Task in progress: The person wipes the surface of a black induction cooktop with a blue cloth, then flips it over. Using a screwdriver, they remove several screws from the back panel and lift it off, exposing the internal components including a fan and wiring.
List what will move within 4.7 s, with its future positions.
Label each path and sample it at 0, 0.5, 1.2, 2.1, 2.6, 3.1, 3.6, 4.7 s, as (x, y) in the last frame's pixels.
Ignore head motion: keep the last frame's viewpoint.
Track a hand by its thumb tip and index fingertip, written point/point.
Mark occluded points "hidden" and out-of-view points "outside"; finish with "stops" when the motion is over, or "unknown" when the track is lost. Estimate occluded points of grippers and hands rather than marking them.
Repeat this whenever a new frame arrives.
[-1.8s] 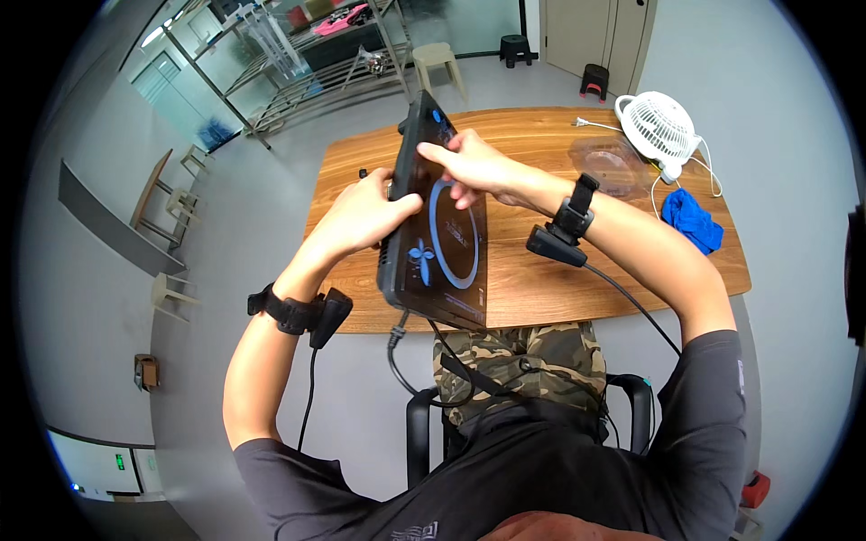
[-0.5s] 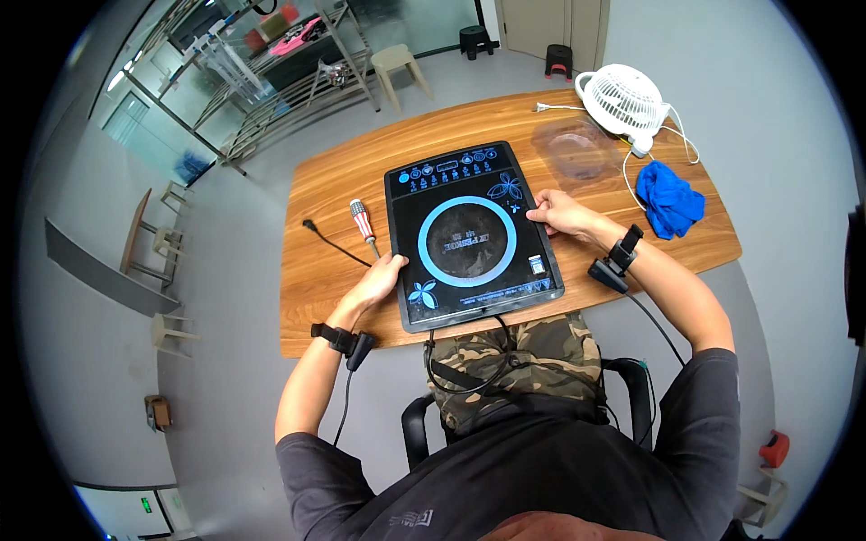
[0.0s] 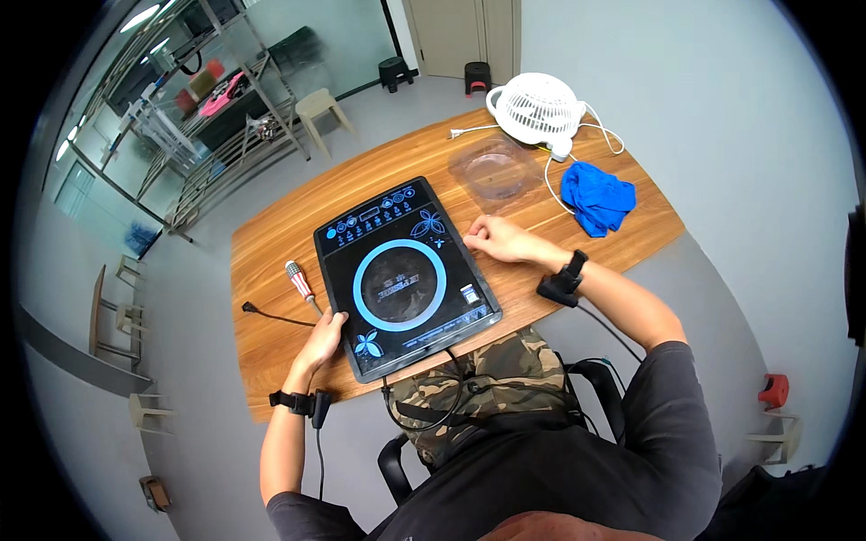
blue cloth: (597, 197) (600, 200) (445, 235) (377, 278) (411, 277) (364, 263) (376, 274) (346, 227)
left hand: (343, 312)/(346, 308) (349, 309)/(331, 282) stops
right hand: (465, 242)/(474, 237) (583, 208)/(590, 170) (469, 242)/(448, 215) (388, 332)/(369, 314) (436, 332)/(415, 313) (377, 302)/(361, 284) (399, 313)/(366, 285) (344, 245)/(325, 224)

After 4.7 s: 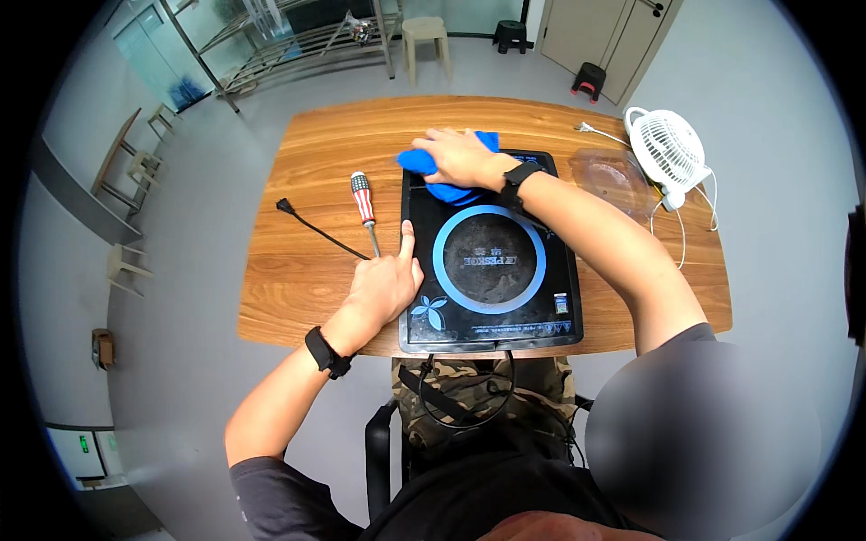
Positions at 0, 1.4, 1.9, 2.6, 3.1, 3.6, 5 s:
blue cloth: (451, 165) (444, 177) (481, 171) (560, 226) (568, 280) (558, 195) (461, 317)
right hand: (427, 181)/(414, 148) (419, 193)/(405, 162) (460, 187)/(437, 160) (541, 238)/(530, 204) (557, 314)/(536, 278) (535, 192)/(525, 159) (444, 371)/(414, 334)

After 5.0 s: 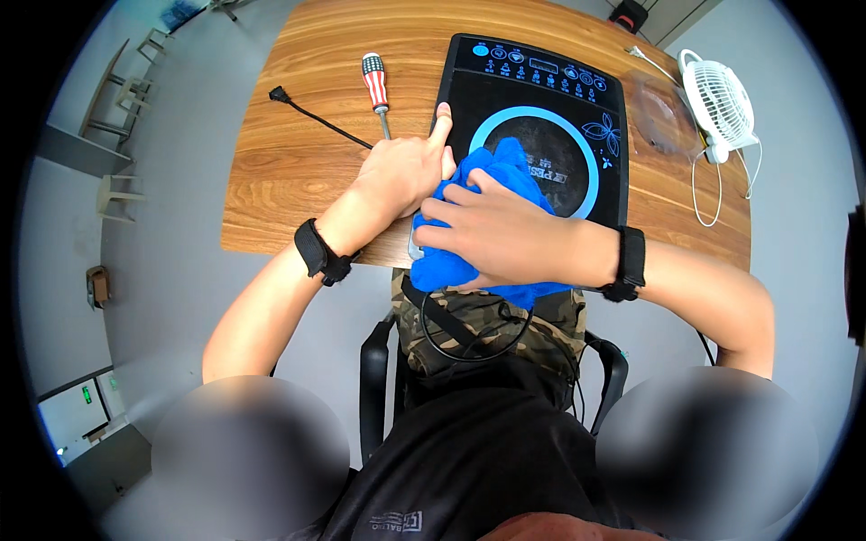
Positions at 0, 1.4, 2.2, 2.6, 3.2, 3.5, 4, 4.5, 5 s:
blue cloth: (487, 227) (472, 142) (452, 114) (477, 55) (584, 100) (626, 185) (689, 220) (710, 222) (710, 222)
left hand: (443, 153)/(437, 107) (436, 237)/(418, 212) (472, 284)/(493, 224) (469, 281)/(492, 225) (466, 278)/(489, 220) stops
right hand: (460, 290)/(429, 244) (428, 169)/(408, 142) (416, 144)/(397, 123) (440, 63)/(427, 42) (549, 102)/(534, 64) (579, 210)/(568, 167) (663, 241)/(661, 198) (701, 216)/(711, 191) (691, 210)/(705, 188)

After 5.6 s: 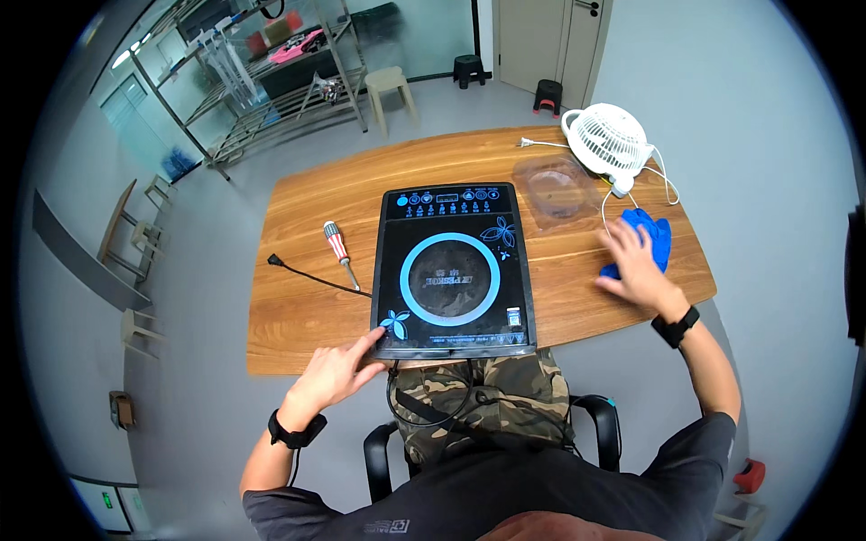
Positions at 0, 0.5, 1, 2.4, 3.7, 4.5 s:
black induction cooktop: (451, 269) (451, 269) (451, 269) (470, 256) (473, 231) (415, 227)
left hand: (378, 365)/(376, 328) (358, 316)/(354, 312) (380, 289)/(367, 300) (401, 279)/(393, 297) (354, 356)/(353, 350) (374, 195)/(370, 225)
right hand: (600, 282)/(599, 234) (532, 271)/(539, 276) (520, 267)/(534, 275) (535, 228)/(552, 252) (502, 167)/(525, 192) (381, 167)/(413, 167)

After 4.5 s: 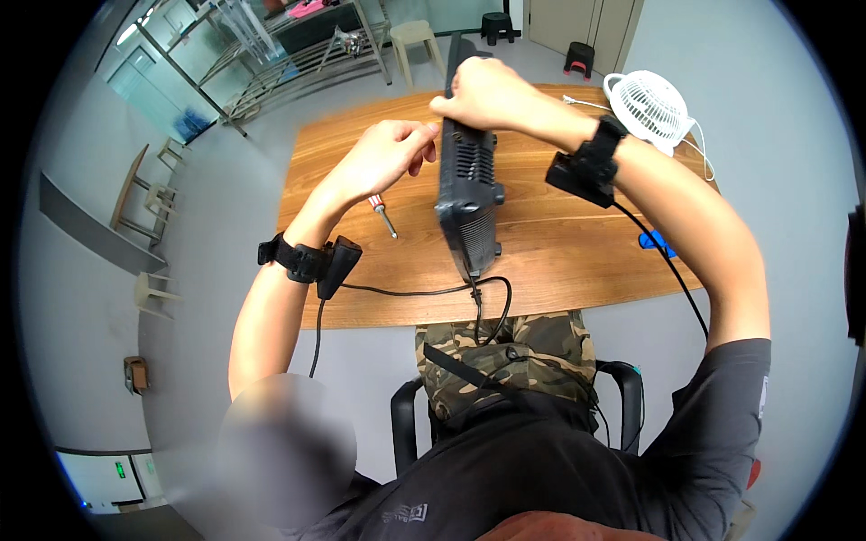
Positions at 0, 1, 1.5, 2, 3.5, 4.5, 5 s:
black induction cooktop: (468, 169) (410, 184) (443, 192) (493, 210) stops
left hand: (431, 130)/(422, 163) (333, 184)/(326, 204) (368, 211)/(370, 224) (423, 229)/(416, 251) (446, 209)/(418, 194) stops
right hand: (436, 104)/(468, 108) (484, 169)/(518, 194) (499, 179)/(525, 203) (538, 192)/(569, 222) (535, 193)/(546, 162) unknown

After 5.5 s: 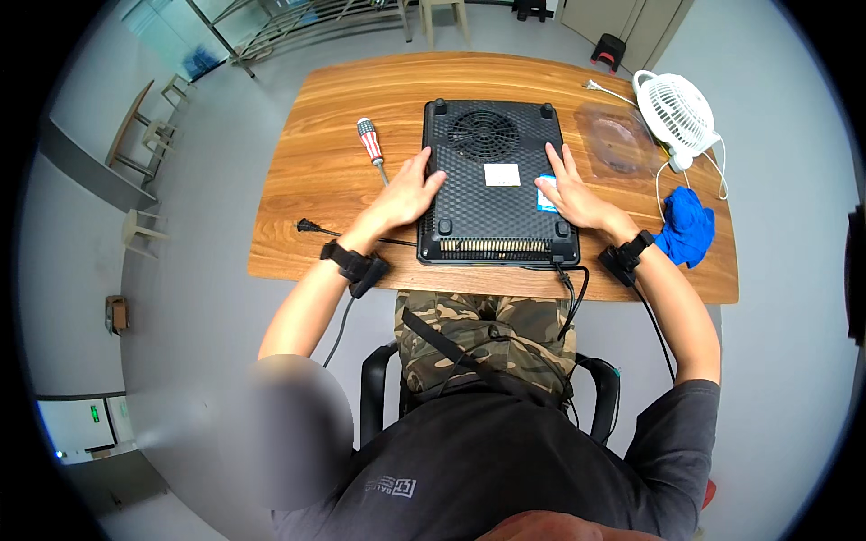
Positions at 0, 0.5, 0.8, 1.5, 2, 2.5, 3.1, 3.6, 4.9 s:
screwdriver with stars-and-stripes handle: (372, 146) (377, 147) (384, 142) (607, 155) (690, 224) (674, 237) (669, 231) (648, 227) (689, 233)
left hand: (442, 173)/(421, 151) (380, 163)/(360, 169) (381, 163)/(366, 170) (522, 191)/(506, 184) (590, 237)/(580, 221) (592, 247)/(590, 228) (588, 250)/(579, 233) (590, 250)/(584, 234) (601, 243)/(591, 222)
right hand: (538, 184)/(550, 146) (534, 184)/(547, 147) (532, 185)/(545, 149) (556, 156)/(554, 133) (617, 191)/(626, 164) (608, 233)/(620, 203) (600, 233)/(610, 199) (595, 211)/(618, 201) (613, 222)/(623, 199)

